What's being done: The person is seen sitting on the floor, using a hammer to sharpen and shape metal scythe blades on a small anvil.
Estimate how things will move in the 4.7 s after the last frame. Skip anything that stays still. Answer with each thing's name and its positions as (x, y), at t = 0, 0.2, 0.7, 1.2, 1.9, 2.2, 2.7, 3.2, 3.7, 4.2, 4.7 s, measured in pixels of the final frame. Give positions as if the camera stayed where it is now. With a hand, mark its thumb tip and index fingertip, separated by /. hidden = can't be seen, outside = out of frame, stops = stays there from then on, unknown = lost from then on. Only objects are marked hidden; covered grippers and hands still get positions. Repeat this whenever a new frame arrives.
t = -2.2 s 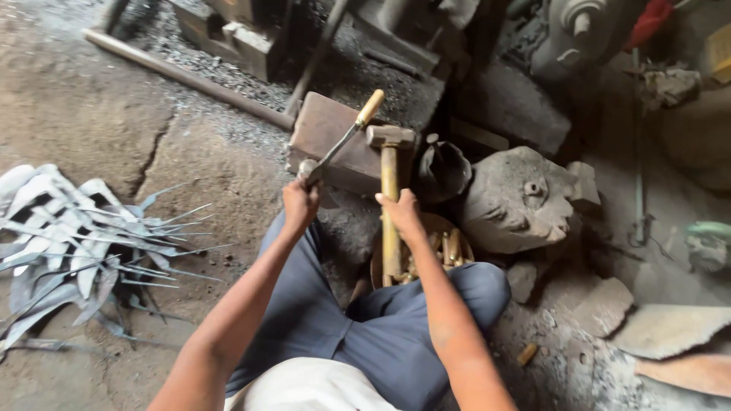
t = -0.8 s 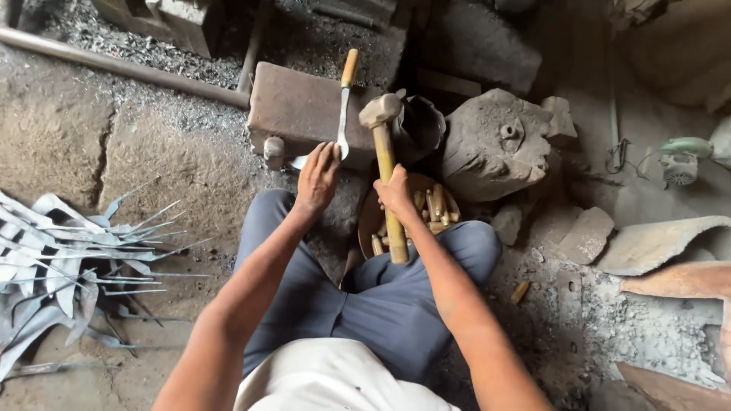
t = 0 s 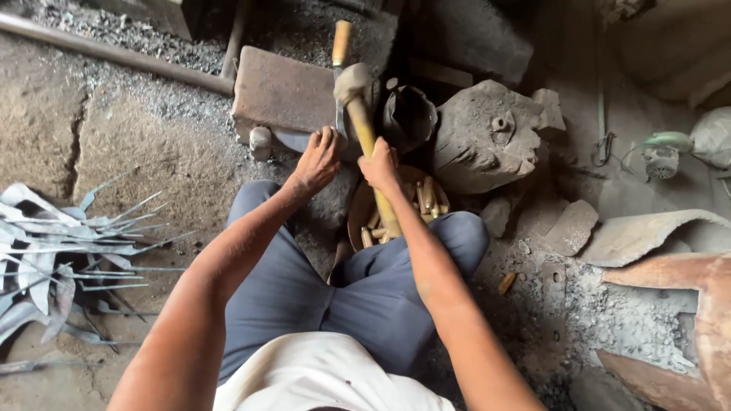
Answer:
hammer with bamboo handle: (367, 139) (382, 147) (383, 159) (386, 158) (388, 160) (386, 163) (384, 130) (379, 113) (366, 149) (353, 141) (363, 135)
sickle with wooden handle: (339, 108) (338, 100) (323, 104) (315, 122) (319, 124) (316, 124) (316, 148) (323, 157) (305, 162) (64, 260) (48, 345)
left hand: (338, 163)/(334, 140) (335, 162)/(334, 138) (307, 147)/(307, 146) (311, 170)/(305, 159) (313, 150)/(318, 160) (310, 153)/(314, 155) (310, 168)/(315, 193) (317, 177)/(318, 201) (293, 182)/(307, 198) (111, 252)/(112, 244) (94, 301)/(85, 307)
right hand: (357, 162)/(366, 160) (370, 162)/(381, 156) (377, 173)/(386, 167) (378, 173)/(388, 168) (380, 175)/(390, 171) (378, 176)/(388, 172) (383, 120)/(378, 140) (370, 108)/(367, 131) (353, 136)/(366, 157) (327, 130)/(339, 134) (340, 128)/(352, 131)

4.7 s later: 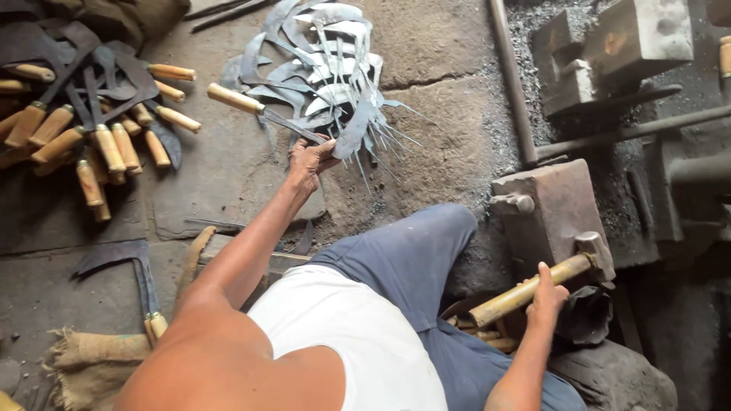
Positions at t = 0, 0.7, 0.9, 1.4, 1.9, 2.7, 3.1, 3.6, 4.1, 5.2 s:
hammer with bamboo handle: (546, 285) (544, 276) (550, 276) (553, 274) (556, 264) (597, 300) (602, 292) (670, 328) (662, 329) (613, 288)
sickle with wooden handle: (295, 127) (89, 81) (89, 81) (89, 81) (89, 81) hidden hidden hidden hidden hidden
bare curved sickle blade: hidden hidden hidden (308, 115) (303, 195) (524, 235) (521, 247) (526, 255) (522, 265) (519, 266)
left hand: (334, 141)/(326, 138) (196, 65)/(196, 71) (283, 113)/(284, 117) (304, 138)/(289, 125) (304, 180)/(306, 183) (492, 247)/(485, 258) (494, 249)/(477, 263) (495, 255)/(477, 267) (490, 262)/(472, 272) (491, 266)/(472, 275)
right hand: (542, 263)/(541, 273) (539, 259)/(545, 273) (544, 256)/(548, 269) (547, 254)/(548, 267) (558, 250)/(547, 255) (581, 292)/(581, 300) (552, 267)/(559, 276) (597, 284)/(594, 292) (577, 273)/(579, 282) (570, 271)/(563, 280)

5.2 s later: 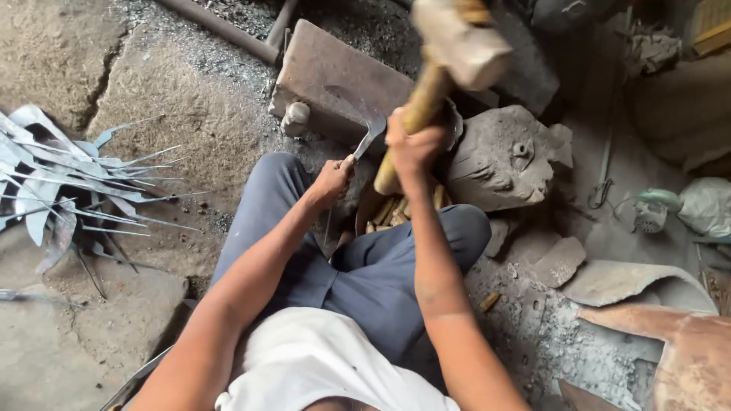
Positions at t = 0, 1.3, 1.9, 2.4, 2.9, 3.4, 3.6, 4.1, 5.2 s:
hammer with bamboo handle: (425, 100) (416, 131) (420, 153) (383, 143) (390, 137) (406, 138) (403, 144) (403, 134) (388, 160)
bare curved sickle blade: (370, 135) (344, 104) (341, 111) (340, 115) (331, 108) (324, 106) (313, 104) (346, 110) (312, 113)
left hand: (353, 157)/(350, 178) (346, 132)/(340, 159) (346, 143)/(341, 169) (344, 145)/(339, 172) (340, 141)/(337, 167) (333, 138)/(332, 166) (326, 136)/(328, 163) (332, 133)/(329, 157) (329, 142)/(321, 140)
right hand: (389, 120)/(393, 130) (427, 120)/(437, 122) (449, 120)/(460, 120) (384, 138)/(393, 140) (386, 147)/(396, 143) (388, 154)/(397, 151) (390, 157)/(399, 153) (382, 150)/(394, 149) (339, 163)/(348, 155)

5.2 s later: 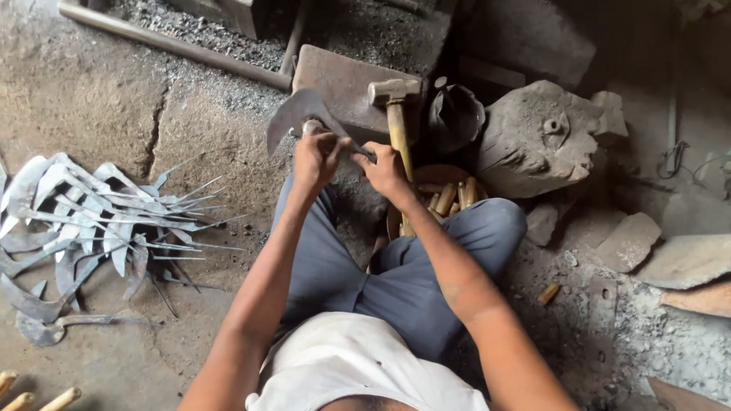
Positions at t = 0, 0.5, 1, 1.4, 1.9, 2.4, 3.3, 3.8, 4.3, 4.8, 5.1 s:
hammer with bamboo handle: (399, 139) (399, 139) (383, 144) (553, 38) (399, 94) (403, 121) (380, 129) (415, 148) (430, 107) (414, 145) (425, 123)
bare curved sickle blade: (320, 111) (313, 106) (322, 114) (329, 115) (327, 117) (328, 117) (345, 116) (339, 121) (350, 143) (350, 151) (350, 161)
left hand: (338, 134)/(332, 135) (318, 129)/(325, 132) (329, 131)/(336, 138) (338, 130)/(340, 143) (336, 132)/(335, 143) (333, 131)/(337, 144) (335, 126)/(342, 124) (332, 148)/(331, 134) (343, 154)/(343, 143) (341, 163)/(341, 154) (341, 178)/(341, 169)
right hand: (352, 153)/(361, 145) (400, 121)/(412, 117) (367, 139)/(371, 142) (467, 53)/(471, 54) (381, 115)/(391, 118) (385, 136)/(396, 134) (381, 135)/(390, 138) (405, 156)/(412, 154) (408, 128)/(420, 127) (400, 158)/(411, 147) (414, 143)/(423, 140)

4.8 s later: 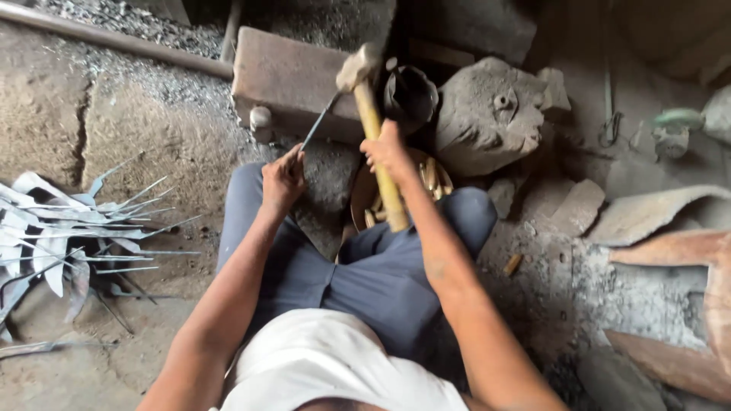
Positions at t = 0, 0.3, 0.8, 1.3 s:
hammer with bamboo handle: (372, 128) (382, 104) (377, 116) (371, 138)
bare curved sickle blade: (308, 139) (309, 150) (296, 176) (292, 179)
left hand: (301, 153)/(299, 143) (302, 168)/(301, 158) (281, 185)/(296, 197) (266, 189)/(295, 183)
right hand: (361, 142)/(370, 130) (373, 126)/(381, 122) (359, 115)/(365, 119) (407, 181)/(415, 178)

